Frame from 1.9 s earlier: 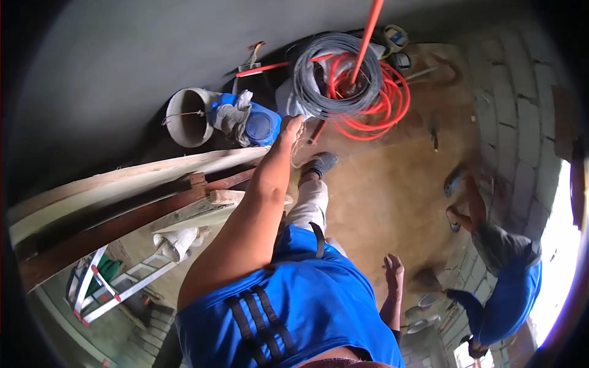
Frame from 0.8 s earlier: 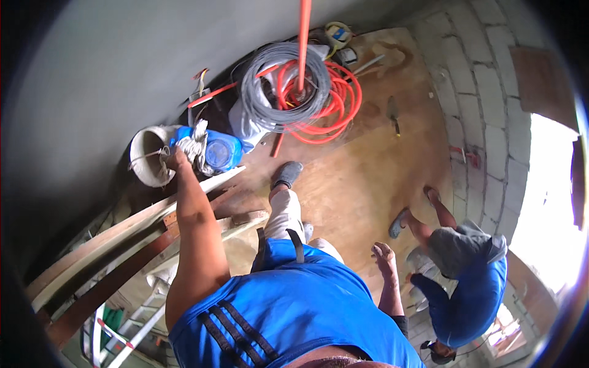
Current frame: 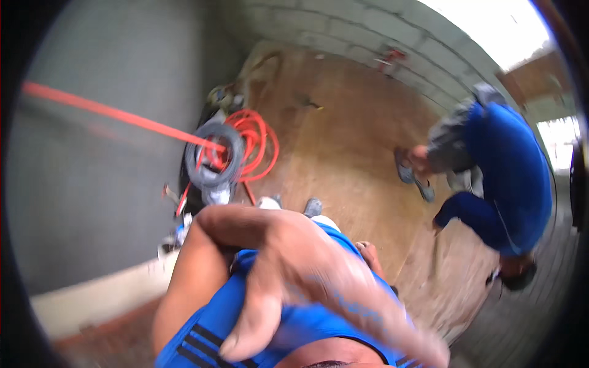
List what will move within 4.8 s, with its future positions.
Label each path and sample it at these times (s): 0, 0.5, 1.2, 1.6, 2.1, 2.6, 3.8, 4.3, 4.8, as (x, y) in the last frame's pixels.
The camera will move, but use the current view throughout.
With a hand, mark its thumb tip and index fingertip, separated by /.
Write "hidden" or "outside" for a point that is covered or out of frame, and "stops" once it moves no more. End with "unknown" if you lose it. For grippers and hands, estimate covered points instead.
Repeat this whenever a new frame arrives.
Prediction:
left hand: (271, 356)/(431, 298) (321, 207)/(333, 187) (234, 222)/(231, 223) (242, 170)/(241, 170) (258, 153)/(256, 155) (272, 93)/(267, 96) (355, 13)/(354, 13) outside outside
right hand: (357, 244)/(357, 245) (377, 244)/(376, 244) (341, 178)/(342, 180) (365, 184)/(365, 185) (383, 144)/(382, 147) (387, 160)/(385, 162) (333, 159)/(330, 158) (351, 155)/(348, 155) (395, 112)/(391, 112)

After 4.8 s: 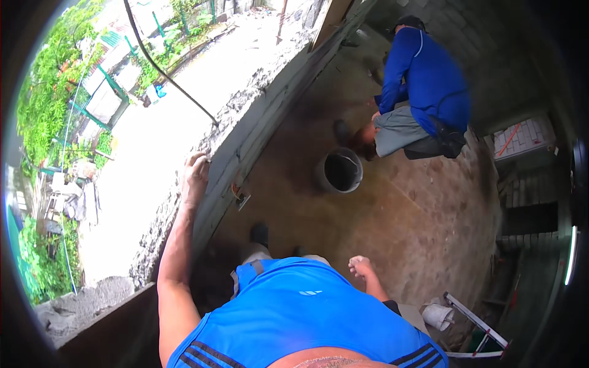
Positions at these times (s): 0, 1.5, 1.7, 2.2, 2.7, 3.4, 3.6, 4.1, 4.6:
left hand: (209, 165)/(209, 160) (207, 145)/(194, 145) (199, 147)/(186, 148) (201, 149)/(188, 149) (197, 138)/(188, 140) (222, 148)/(219, 140) (296, 213)/(292, 208) (349, 218)/(350, 217) (422, 226)/(418, 222)
right hand: (352, 262)/(350, 263) (343, 253)/(346, 254) (336, 253)/(341, 254) (333, 251)/(335, 253) (330, 252)/(330, 253) (337, 307)/(334, 308) (344, 311)/(344, 313) (401, 293)/(398, 294) (399, 316)/(398, 316)

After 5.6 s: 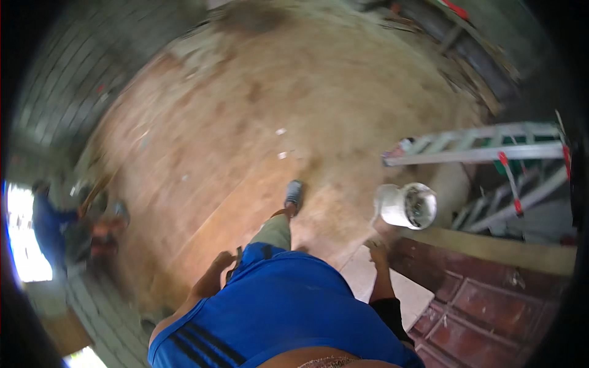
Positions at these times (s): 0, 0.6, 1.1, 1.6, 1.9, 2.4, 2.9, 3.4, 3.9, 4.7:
left hand: (237, 257)/(232, 259) (296, 102)/(294, 105) (286, 91)/(283, 95) (339, 65)/(334, 67) (372, 30)/(367, 31) (378, 36)/(375, 37) (387, 30)/(384, 31) (386, 11)/(383, 12) (382, 18)/(383, 20) outside
right hand: (370, 243)/(370, 246) (383, 209)/(382, 213) (392, 120)/(392, 124) (421, 93)/(421, 97) (425, 88)/(425, 94) (434, 69)/(435, 74) (470, 21)/(468, 22) (427, 29)/(427, 31) (399, 3)/(400, 4) outside

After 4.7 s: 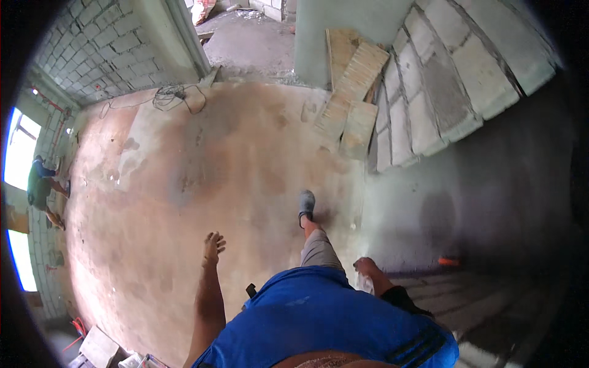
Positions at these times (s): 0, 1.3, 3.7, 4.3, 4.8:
left hand: (215, 232)/(215, 230) (154, 12)/(154, 18) outside (233, 7)/(234, 9) (272, 23)/(274, 26)
right hand: (355, 270)/(356, 267) (293, 66)/(292, 69) (234, 2)/(236, 4) (240, 1)/(241, 2) (206, 18)/(207, 20)

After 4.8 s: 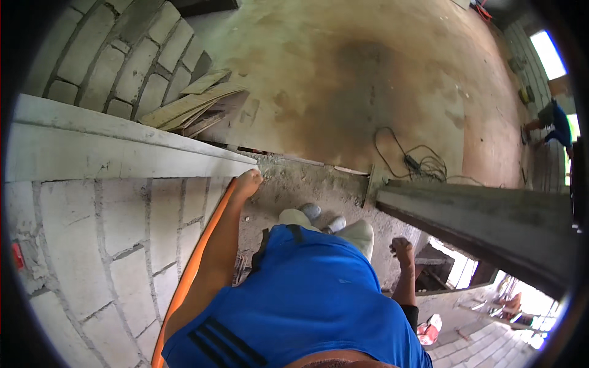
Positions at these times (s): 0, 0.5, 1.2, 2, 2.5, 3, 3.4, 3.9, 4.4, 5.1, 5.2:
left hand: (263, 179)/(261, 178) (268, 191)/(268, 192) (291, 99)/(284, 100) (286, 1)/(283, 5) outside/(269, 2) outside outside outside/(341, 4) (383, 61)/(386, 67) (522, 162)/(510, 167) (520, 177)/(507, 181)
right hand: (395, 242)/(392, 243) (403, 168)/(403, 170) (410, 98)/(411, 101) (374, 7)/(375, 10) outside (333, 0)/(334, 1) (261, 14)/(258, 16) (257, 27)/(256, 27) (258, 51)/(256, 51) (258, 161)/(260, 159) (256, 180)/(257, 179)

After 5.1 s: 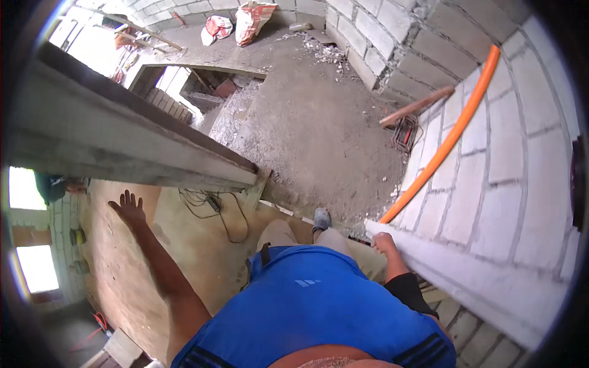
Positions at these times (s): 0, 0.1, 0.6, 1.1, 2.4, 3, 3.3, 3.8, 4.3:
wooden plastering float: (319, 37) (319, 37) (319, 37) (319, 37) (323, 33) (291, 22) (264, 26) (277, 69) (291, 177)
left hand: (109, 204)/(122, 196) (114, 189)/(127, 183) (155, 164)/(164, 172) (236, 151)/(242, 172) (274, 42)/(281, 50) (286, 24)/(285, 32) (256, 17)/(259, 18) (269, 56)/(267, 59) (301, 166)/(289, 171)
right hand: (373, 240)/(371, 242) (380, 224)/(377, 224) (377, 146)/(377, 150) (331, 42)/(331, 46) (331, 30)/(330, 34) (313, 11)/(313, 11) outside/(278, 2) (301, 37)/(304, 39) (318, 55)/(322, 54)

